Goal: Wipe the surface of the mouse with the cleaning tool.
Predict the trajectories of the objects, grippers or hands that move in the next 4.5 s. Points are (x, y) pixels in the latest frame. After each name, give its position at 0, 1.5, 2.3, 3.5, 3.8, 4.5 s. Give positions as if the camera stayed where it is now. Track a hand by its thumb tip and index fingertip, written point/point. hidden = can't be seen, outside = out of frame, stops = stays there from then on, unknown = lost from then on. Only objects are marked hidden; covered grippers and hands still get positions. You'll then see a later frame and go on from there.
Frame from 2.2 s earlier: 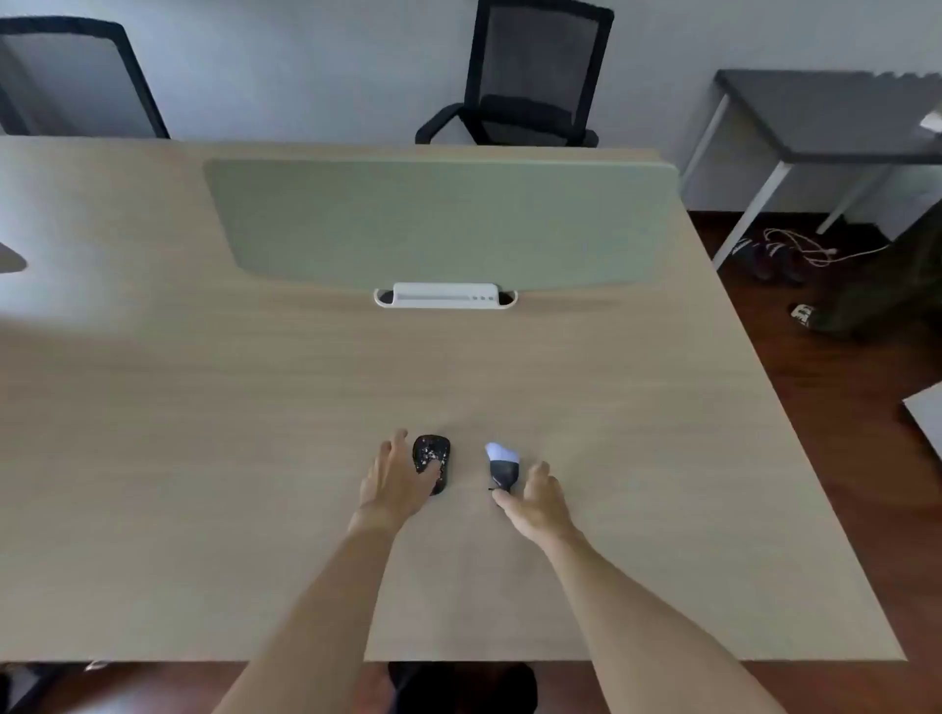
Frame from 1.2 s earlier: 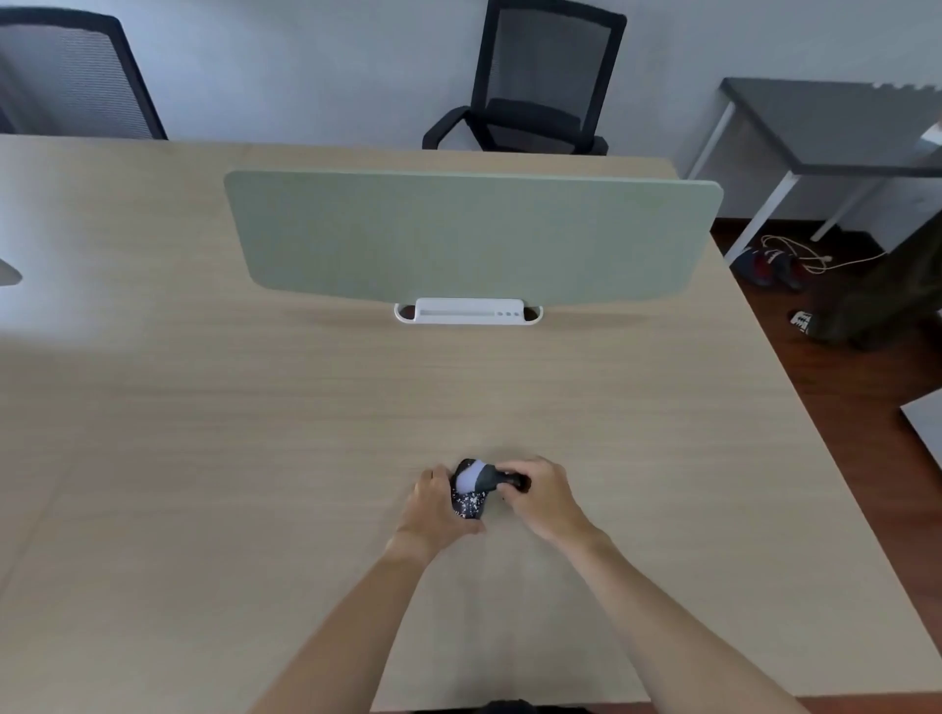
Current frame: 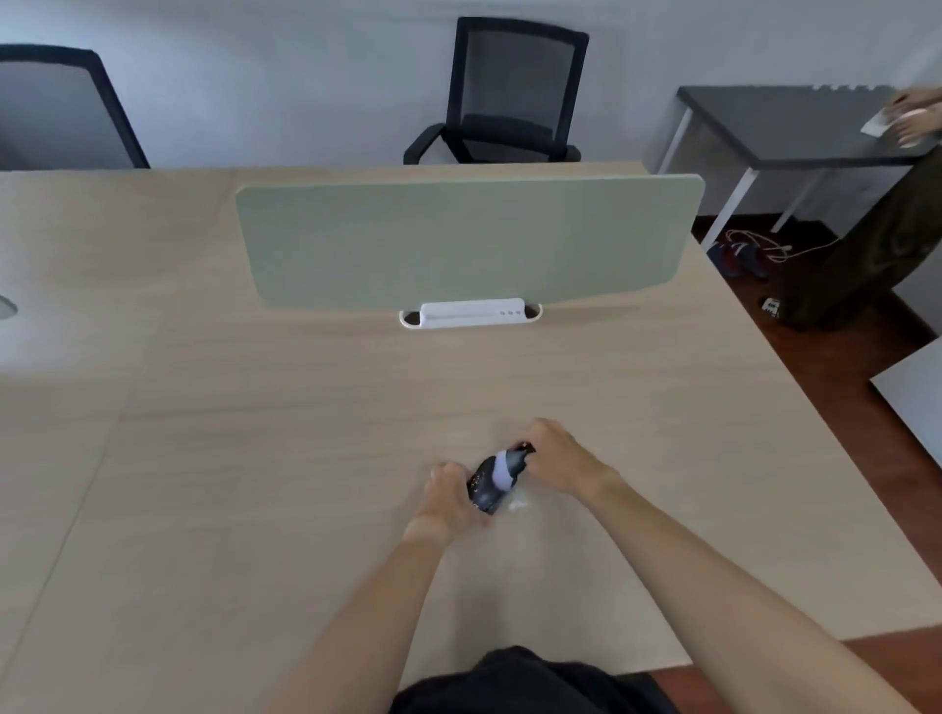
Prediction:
left hand: (493, 521)/(472, 502) (485, 528)/(470, 503) (482, 507)/(481, 450) (452, 488)/(487, 445) (457, 483)/(469, 455) (467, 487)/(459, 461)
right hand: (539, 468)/(523, 475) (559, 449)/(539, 462) (542, 467)/(528, 472) (548, 473)/(528, 480) (539, 472)/(526, 470) (538, 468)/(551, 465)

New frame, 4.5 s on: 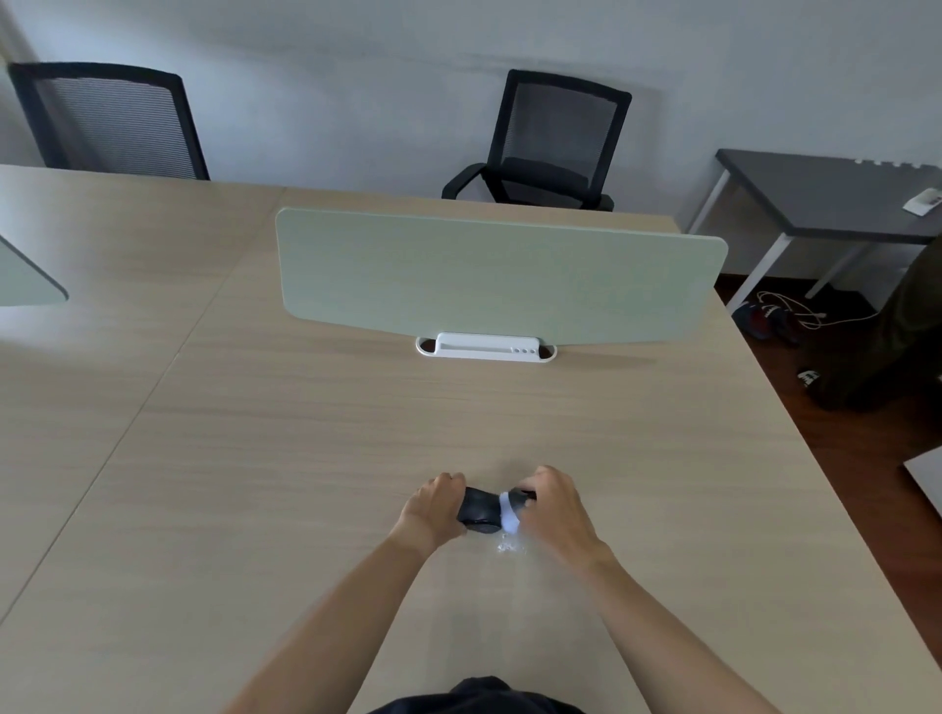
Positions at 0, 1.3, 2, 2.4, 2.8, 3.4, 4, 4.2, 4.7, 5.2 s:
black cleaning brush with pale bristles: (518, 504) (478, 502) (504, 479) (509, 485) (498, 482) (473, 493) (495, 493) (485, 492) (493, 501) (475, 500)
left hand: (457, 519)/(453, 492) (467, 528)/(448, 499) (471, 531)/(449, 496) (470, 528)/(448, 496) (464, 538)/(451, 500) (449, 540)/(451, 511) (461, 544)/(451, 500) stops
right hand: (530, 510)/(543, 509) (507, 497)/(493, 494) (533, 481)/(526, 481) (536, 486)/(518, 485) (523, 476)/(505, 478) (491, 489)/(474, 485) (525, 501)/(512, 502) (512, 491)/(501, 487) (524, 509)/(509, 510) (508, 498)/(504, 506)

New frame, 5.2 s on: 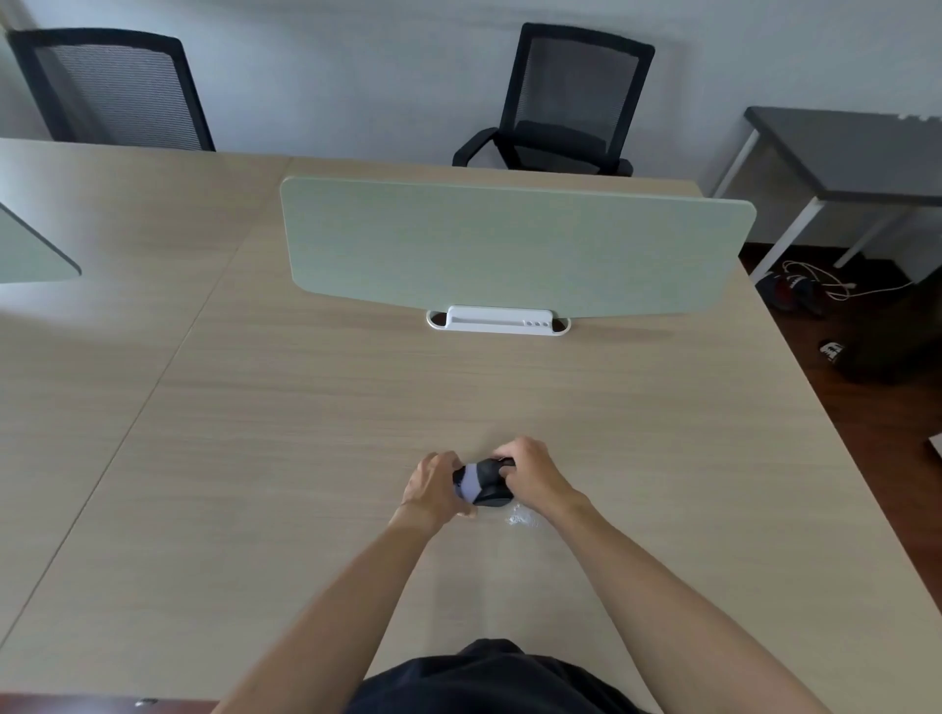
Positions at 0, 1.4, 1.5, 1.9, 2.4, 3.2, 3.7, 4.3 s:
black cleaning brush with pale bristles: (487, 474) (524, 475) (530, 470) (523, 475) (510, 462) (500, 475) (522, 456) (491, 471)
left hand: (477, 515)/(458, 475) (472, 516)/(453, 482) (472, 517)/(451, 484) (473, 511)/(449, 480) (467, 492)/(466, 461) (473, 495)/(461, 469) stops
right hand: (520, 473)/(516, 481) (550, 480)/(536, 480) (555, 478)/(544, 477) (543, 487)/(535, 487) (539, 475)/(541, 472) (530, 477)/(514, 482) (553, 474)/(542, 470) (518, 470)/(492, 466)

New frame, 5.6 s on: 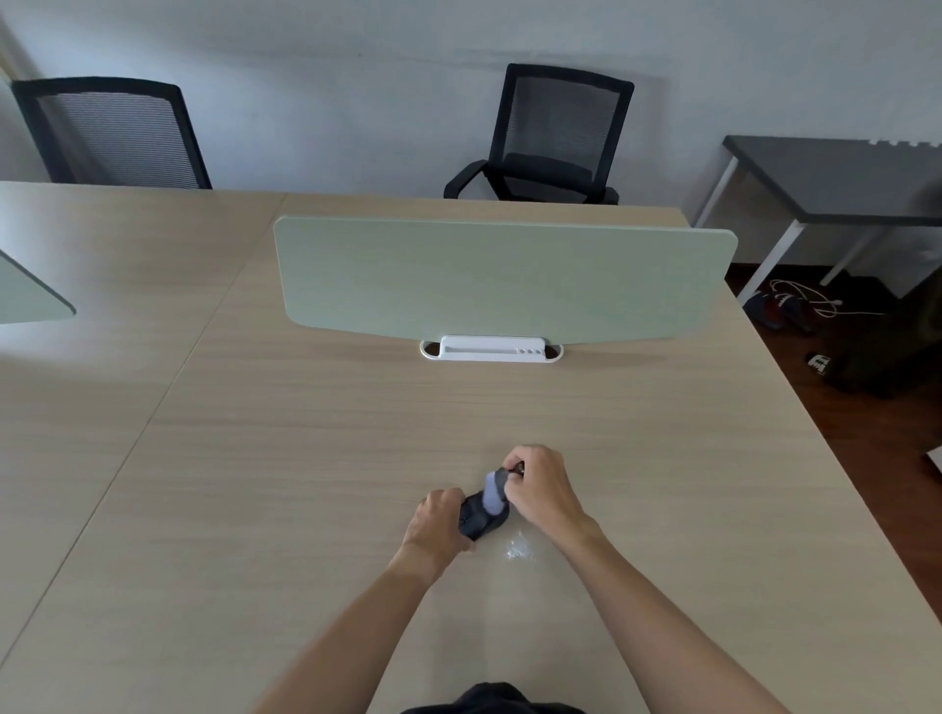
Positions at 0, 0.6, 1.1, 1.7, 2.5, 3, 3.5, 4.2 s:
black computer mouse: (481, 514) (484, 518) (483, 518) (478, 517) (476, 513) (462, 509) (460, 527) (468, 526)
black cleaning brush with pale bristles: (502, 484) (471, 499) (468, 497) (478, 480) (496, 486) (486, 508) (480, 506) (508, 513)
left hand: (475, 547)/(457, 520) (465, 552)/(447, 467) (468, 552)/(439, 456) (466, 553)/(438, 458) (470, 553)/(458, 489) (474, 539)/(442, 496) (441, 502)/(470, 465) (438, 518)/(461, 496)
right hand: (525, 480)/(509, 476) (486, 487)/(486, 476) (491, 483)/(494, 477) (484, 473)/(493, 478) (507, 484)/(507, 485) (504, 509)/(497, 505) (494, 501)/(501, 512) (527, 514)/(527, 517)

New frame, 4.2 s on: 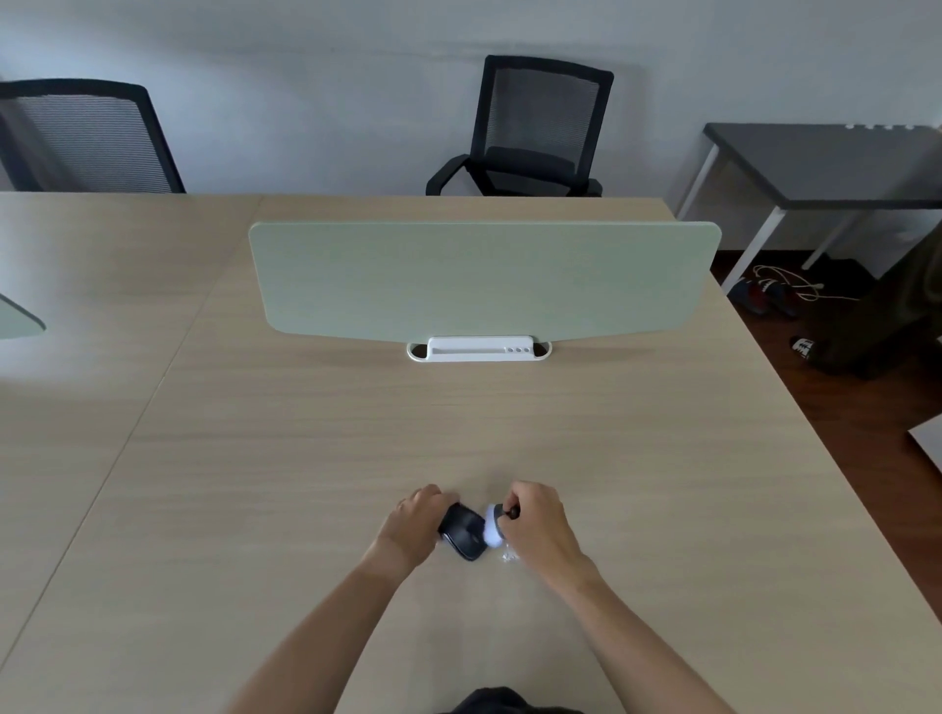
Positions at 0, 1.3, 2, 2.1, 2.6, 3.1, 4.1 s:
black cleaning brush with pale bristles: (502, 518) (495, 507) (491, 506) (483, 502) (474, 520) (462, 555) (497, 498)
left hand: (432, 526)/(454, 502) (434, 535)/(441, 521) (455, 542)/(439, 523) (455, 544)/(432, 521) (441, 558)/(446, 486) (432, 564)/(453, 513) (466, 567)/(429, 500)
right hand: (520, 518)/(520, 521) (514, 514)/(508, 510) (505, 500)/(500, 502) (504, 500)/(498, 502) (492, 524)/(493, 528) (479, 555)/(481, 559) (508, 485)/(503, 485)

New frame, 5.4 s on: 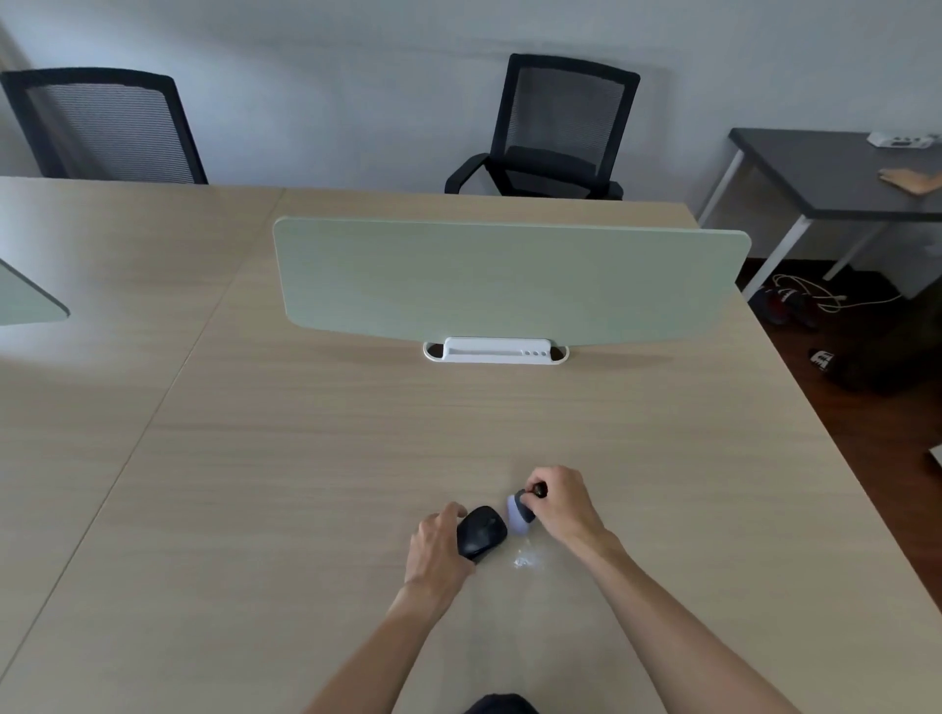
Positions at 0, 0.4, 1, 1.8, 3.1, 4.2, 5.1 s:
black cleaning brush with pale bristles: (525, 505) (522, 502) (505, 508) (501, 512) (494, 499) (489, 499) (489, 470)
left hand: (467, 566)/(462, 514) (472, 558)/(464, 515) (476, 566)/(461, 528) (480, 566)/(456, 539) (480, 565)/(452, 513) (476, 558)/(448, 502) (481, 562)/(447, 493)
right hand: (532, 499)/(529, 503) (531, 494)/(526, 499) (516, 499)/(513, 502) (524, 516)/(520, 518) (523, 484)/(521, 480) (484, 511)/(480, 504) (498, 465)/(505, 476)

